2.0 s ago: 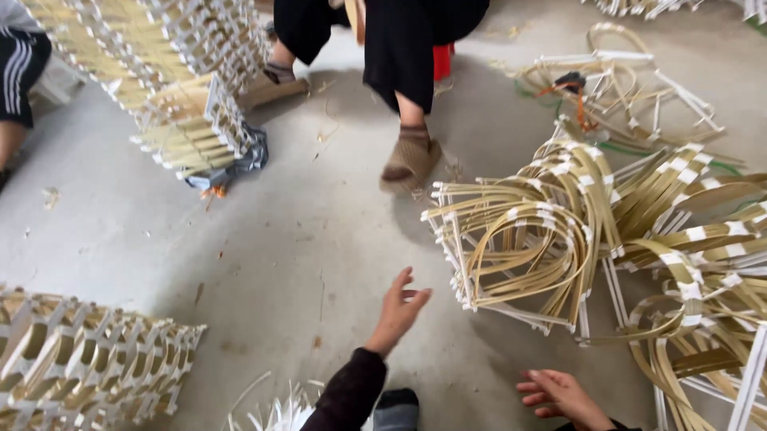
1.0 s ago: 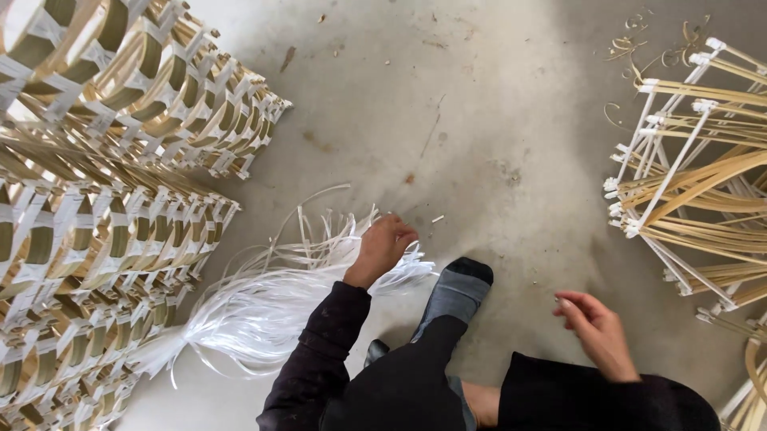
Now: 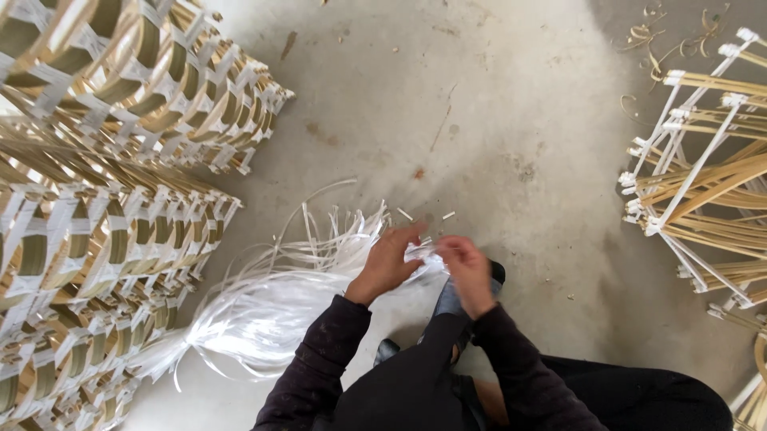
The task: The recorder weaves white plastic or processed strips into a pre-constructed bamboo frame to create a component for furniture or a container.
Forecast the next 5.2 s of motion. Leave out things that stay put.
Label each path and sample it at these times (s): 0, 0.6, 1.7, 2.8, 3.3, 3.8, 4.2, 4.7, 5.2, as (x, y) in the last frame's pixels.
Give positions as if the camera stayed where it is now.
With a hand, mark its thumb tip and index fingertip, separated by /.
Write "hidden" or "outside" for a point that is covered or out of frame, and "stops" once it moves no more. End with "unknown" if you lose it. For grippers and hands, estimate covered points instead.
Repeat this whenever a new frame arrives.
bundle of white plastic strips: (278, 305) (278, 305) (278, 305) (409, 148) (384, 194) (352, 253) (357, 224) stops
loose white plastic strips: (429, 249) (581, 186) hidden hidden (687, 305) (690, 386) (562, 353) (631, 344) (599, 313)
left hand: (421, 260)/(424, 219) (443, 239)/(432, 223) (241, 246)/(230, 224) (326, 112)/(325, 83) unknown
right hand: (443, 248)/(440, 241) (603, 289)/(605, 283) unknown

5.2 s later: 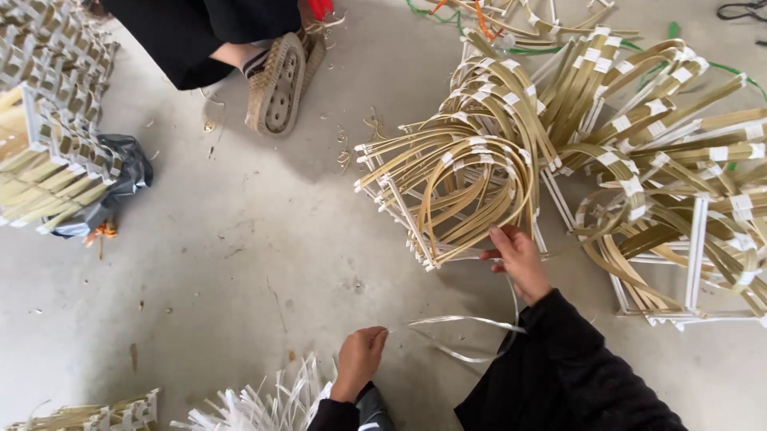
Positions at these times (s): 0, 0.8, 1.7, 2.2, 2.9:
loose white plastic strips: (461, 335) (377, 318) (356, 309) (366, 314) (366, 314)
U-shaped bamboo frame: (473, 204) (374, 316) (360, 301) (359, 308) (359, 308)
left hand: (386, 332)/(386, 334) (325, 333)/(325, 332) (308, 331)/(307, 312) (308, 359)/(302, 344) (347, 401)/(340, 381)
right hand: (498, 234)/(491, 232) (395, 287)/(405, 295) (404, 309)/(403, 295) (408, 296)/(406, 283) (504, 273)/(511, 252)

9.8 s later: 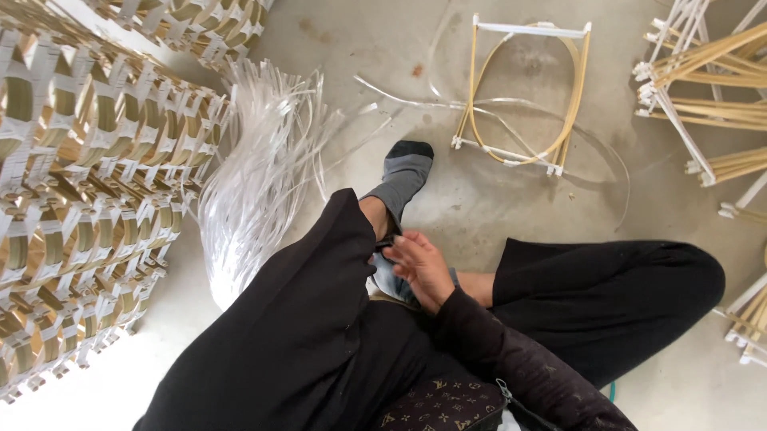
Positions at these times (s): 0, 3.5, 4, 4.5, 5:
U-shaped bamboo frame: (525, 90) (525, 90) (525, 90) (525, 90) (556, 109)
right hand: (399, 240)/(399, 240) (409, 269)/(409, 265) (411, 257)/(418, 257) (494, 212)/(493, 206) outside

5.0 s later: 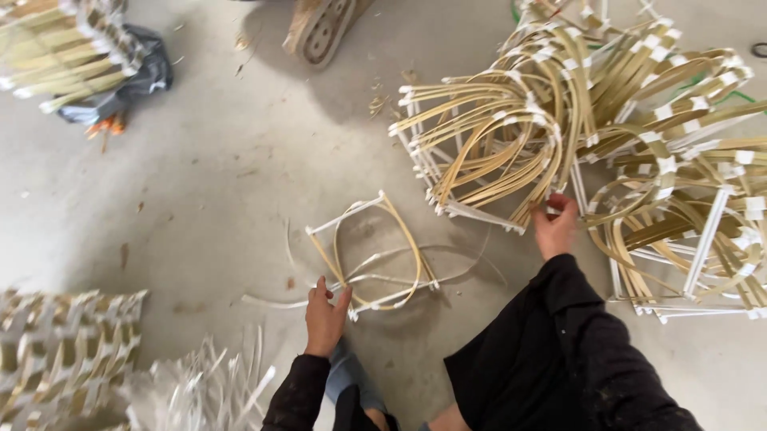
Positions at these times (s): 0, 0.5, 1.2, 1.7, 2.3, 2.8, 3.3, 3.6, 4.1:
U-shaped bamboo frame: (366, 254) (357, 252) (332, 258) (333, 252) (333, 252) (333, 252) (333, 252) hidden hidden
U-shaped bamboo frame: (503, 170) (489, 173) (354, 249) (344, 249) (346, 253) (346, 253) (346, 253) hidden hidden
U-shaped bamboo frame: hidden hidden (459, 181) (459, 181) (479, 182) (351, 183) (317, 248) (311, 251) (334, 259)
left hand: (349, 291)/(321, 276) (329, 274)/(314, 252) (316, 280)/(294, 261) (298, 281)/(305, 272) (308, 285)/(290, 272) (278, 268)/(294, 257) (305, 284)/(295, 269) (355, 291)/(331, 267) (380, 313)/(370, 300)
right hand: (534, 204)/(554, 198) (519, 203)/(534, 204) (403, 255)/(406, 247) (380, 246)/(384, 239) (519, 199)/(539, 195) (425, 214)/(428, 195) (380, 237)/(370, 237) (350, 235)/(343, 227) (353, 243)/(357, 242)

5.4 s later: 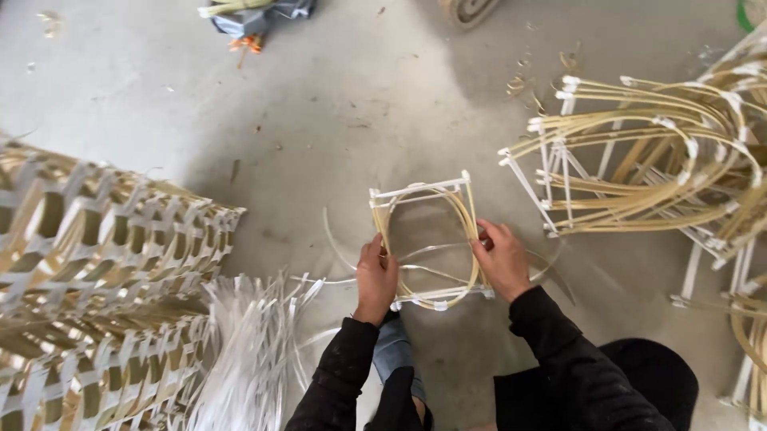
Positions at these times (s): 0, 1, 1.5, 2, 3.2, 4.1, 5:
U-shaped bamboo frame: (599, 177) (623, 173) (481, 217) (438, 248) (442, 245) hidden hidden
U-shaped bamboo frame: hidden hidden (643, 174) (654, 175) (447, 236) (430, 261) (430, 261)
U-shaped bamboo frame: hidden hidden hidden hidden (624, 155) (517, 288) (453, 196)
left hand: (396, 257)/(381, 234) (396, 260)/(377, 235) (377, 255)/(380, 244) (399, 270)/(386, 245) (402, 260)/(391, 238) (475, 330)/(478, 276) (489, 321)/(499, 312)
right hand: (472, 242)/(479, 220) (631, 210)/(656, 206) (544, 223)/(532, 222) (658, 218)/(683, 216) (499, 238)/(510, 208) (624, 276)/(625, 246) (525, 296)/(500, 270)

